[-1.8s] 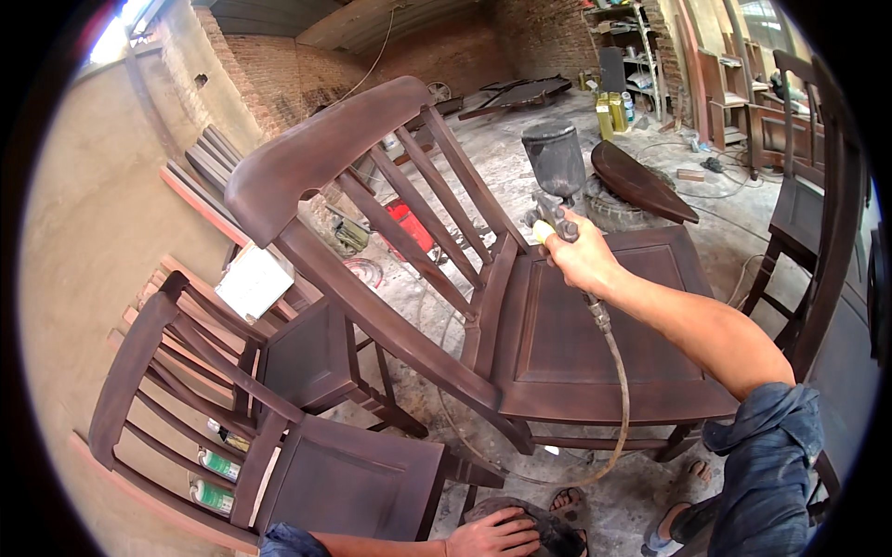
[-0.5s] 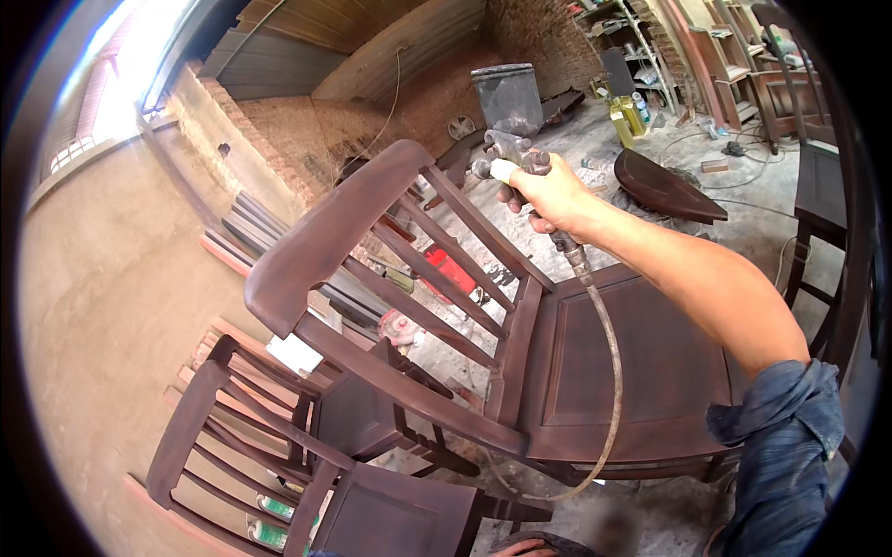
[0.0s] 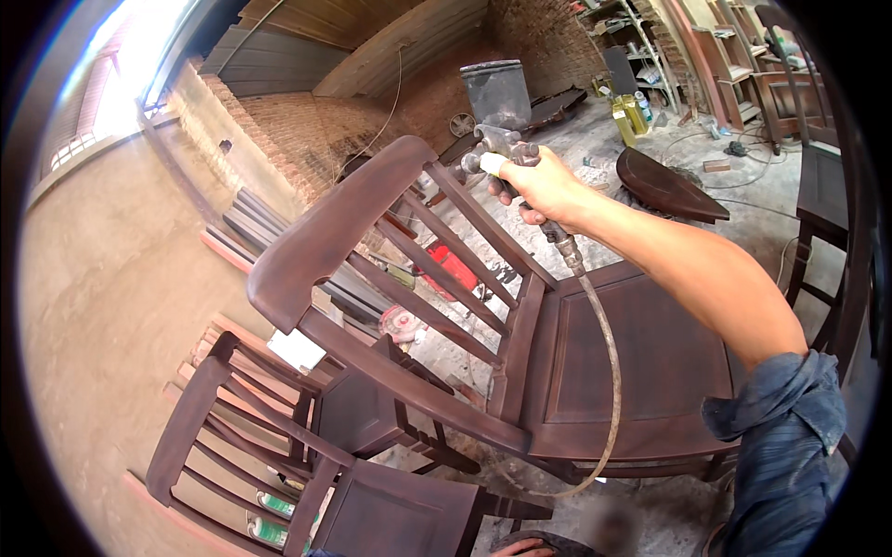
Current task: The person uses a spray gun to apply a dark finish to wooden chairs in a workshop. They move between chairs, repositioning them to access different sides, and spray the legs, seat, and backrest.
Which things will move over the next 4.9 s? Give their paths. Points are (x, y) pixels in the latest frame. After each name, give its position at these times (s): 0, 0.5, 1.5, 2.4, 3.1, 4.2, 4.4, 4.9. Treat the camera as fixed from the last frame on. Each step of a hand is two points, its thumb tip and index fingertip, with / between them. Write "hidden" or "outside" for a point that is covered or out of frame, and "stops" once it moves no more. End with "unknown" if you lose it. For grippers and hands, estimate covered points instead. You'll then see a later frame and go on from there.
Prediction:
gravity-feed spray gun with hose: (505, 139) (506, 142) (490, 172) (473, 202) (458, 203) (242, 298) (241, 152) (384, 98)
right hand: (488, 164)/(490, 174) (490, 170)/(490, 178) (484, 213)/(482, 214) (475, 253)/(478, 263) (469, 278)/(454, 268) (280, 411)/(315, 424) (278, 282)/(319, 326) (372, 154)/(386, 169)

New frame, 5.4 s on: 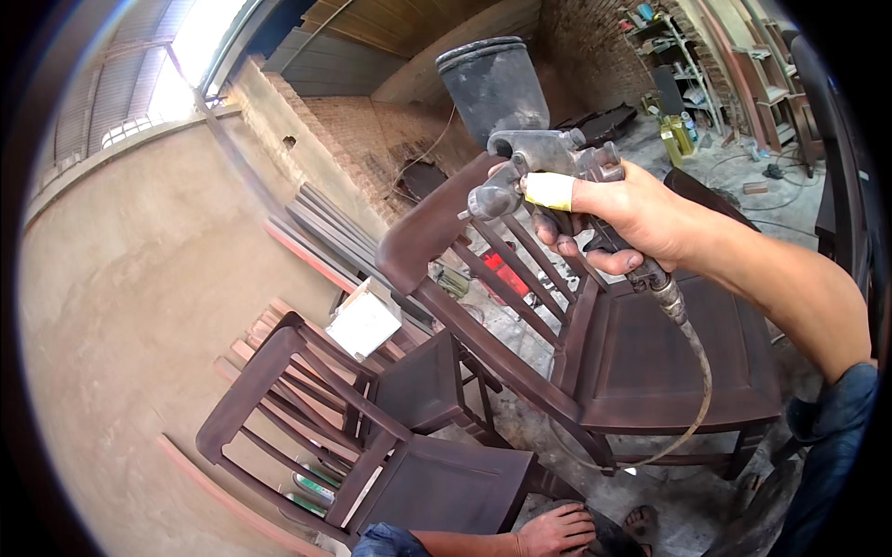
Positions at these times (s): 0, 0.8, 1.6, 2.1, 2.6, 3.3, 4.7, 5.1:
gravity-feed spray gun with hose: (530, 148) (527, 146) (551, 156) (566, 185) (570, 184) (620, 248) (614, 245) (602, 207)
right hand: (537, 192)/(519, 210) (523, 170)/(519, 183) (551, 188)/(535, 197) (570, 219)/(562, 221) (566, 211)/(568, 221) (621, 282)/(616, 280) (608, 274)/(604, 273) (592, 232)/(590, 224)

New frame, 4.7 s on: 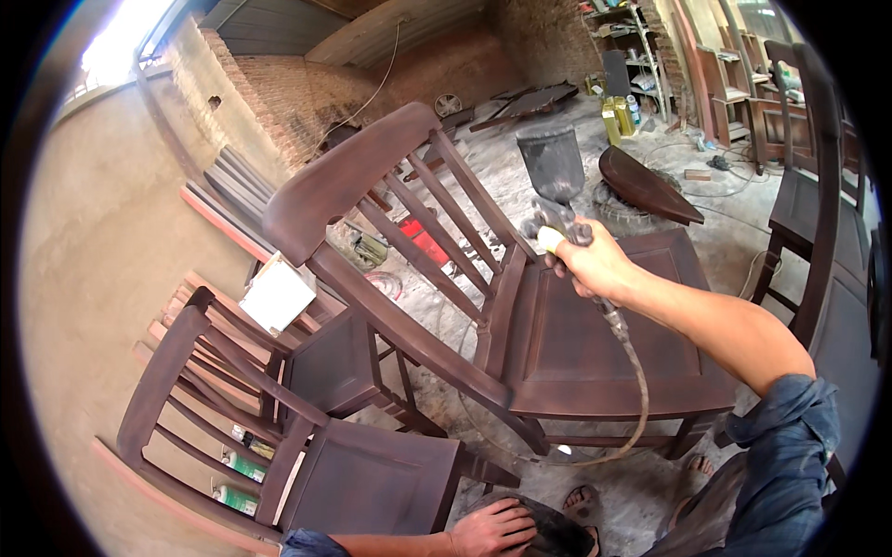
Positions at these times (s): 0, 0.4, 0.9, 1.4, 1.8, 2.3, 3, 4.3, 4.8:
gravity-feed spray gun with hose: (557, 209) (544, 166) (566, 206) (588, 230) (582, 233) (577, 179) (683, 410) (731, 429) (694, 450)
dark brown slat-back wooden chair: (524, 320) (524, 320) (524, 320) (524, 320) (524, 320) (524, 320) (513, 294) (532, 299) (525, 279)
left hand: (526, 544)/(538, 530) (524, 547)/(535, 535) (524, 546)/(537, 533) (526, 544)/(537, 530) (524, 544)/(536, 531) (513, 530)/(520, 510) (402, 303)/(380, 298) (527, 426)/(535, 388) (514, 366)/(516, 333)
right hand: (549, 241)/(543, 240) (530, 193)/(528, 185) (555, 233)/(559, 214) (571, 253)/(569, 238) (569, 260)/(567, 240) (563, 205)/(559, 197) (671, 465)/(660, 426) (710, 476)/(715, 442) (678, 490)/(684, 455)

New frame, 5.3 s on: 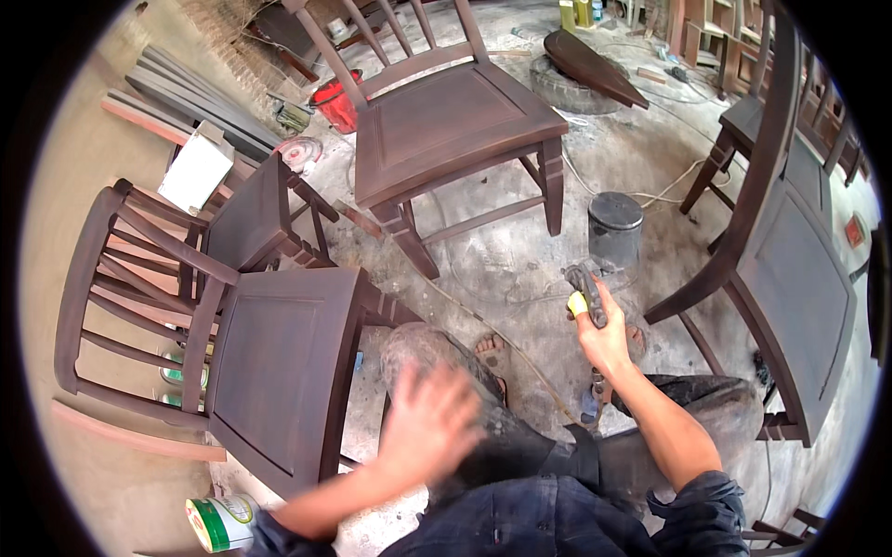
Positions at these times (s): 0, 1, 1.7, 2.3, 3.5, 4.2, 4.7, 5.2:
gravity-feed spray gun with hose: (595, 272) (550, 223) (555, 226) (530, 235) (494, 247) (494, 281) (489, 267) (453, 255)
left hand: (478, 418)/(480, 390) (572, 473)/(590, 449) (583, 484)/(595, 469) (587, 488)/(601, 472) (578, 488)/(598, 469) (578, 492)/(600, 475) (587, 489)/(608, 469) (583, 484)/(601, 460)
right hand: (583, 306)/(590, 273) (528, 258)/(533, 231) (535, 259)/(540, 235) (516, 270)/(518, 244) (483, 280)/(479, 254) (491, 310)/(485, 288) (487, 307)/(478, 279) (445, 304)/(435, 266)

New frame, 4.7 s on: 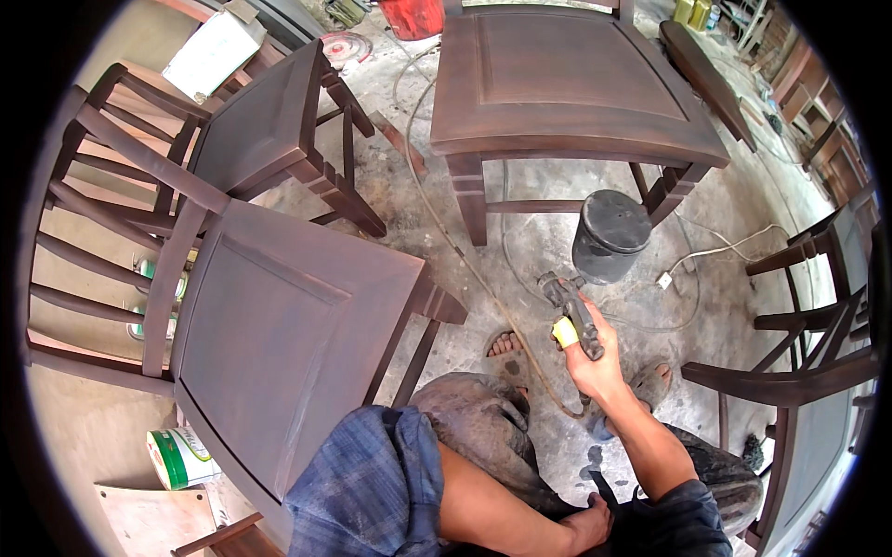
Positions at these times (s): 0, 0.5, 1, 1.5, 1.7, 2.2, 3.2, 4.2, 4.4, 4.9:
gravity-feed spray gun with hose: (583, 288) (578, 291) (609, 286) (600, 287) (648, 289) (682, 298) (771, 283) (783, 245) (794, 246) (720, 238)
left hand: (581, 535)/(604, 519) (582, 533)/(604, 513) (584, 533)/(605, 513) (580, 532)/(601, 513) (580, 531)/(602, 513) (573, 525)/(593, 512) (557, 519)/(585, 503) (569, 520)/(592, 498) (569, 520)/(590, 497) (576, 519)/(598, 498)
right hand: (563, 337)/(563, 298) (542, 352)/(549, 298) (563, 346)/(576, 286) (558, 345)/(566, 292) (596, 347)/(638, 291) (627, 345)/(670, 295) (739, 296)/(751, 269) (752, 276)/(756, 232) (762, 270)/(768, 234) (691, 289)/(700, 239)

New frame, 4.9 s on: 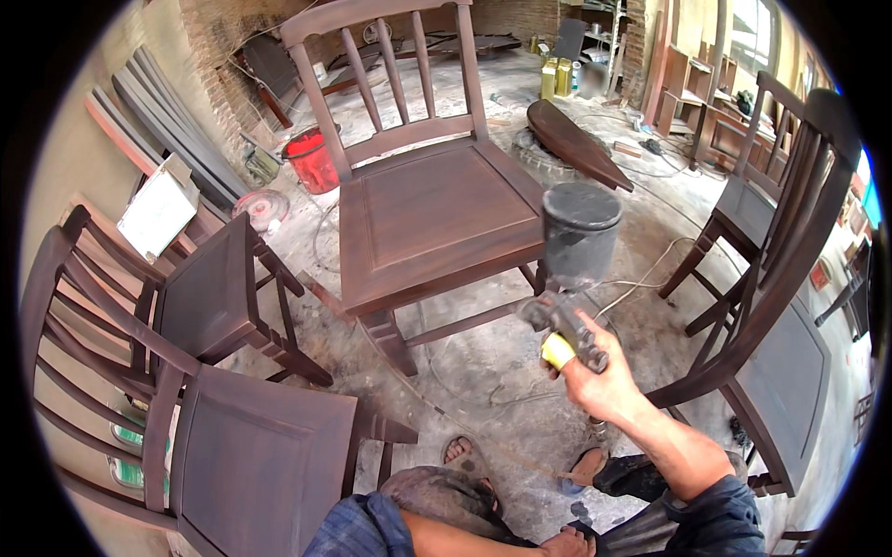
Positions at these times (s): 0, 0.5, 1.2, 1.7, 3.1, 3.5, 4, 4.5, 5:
gravity-feed spray gun with hose: (569, 304) (518, 321) (626, 343) (622, 359) (571, 372) (580, 364) (553, 358) (576, 344) (554, 366)
right hand: (557, 352)/(553, 312) (509, 381)/(501, 339) (592, 371)/(606, 338) (592, 383)/(604, 356) (553, 396)/(563, 372) (559, 388)/(571, 361) (535, 387)/(538, 362) (550, 374)/(553, 350) (529, 407)/(534, 372)

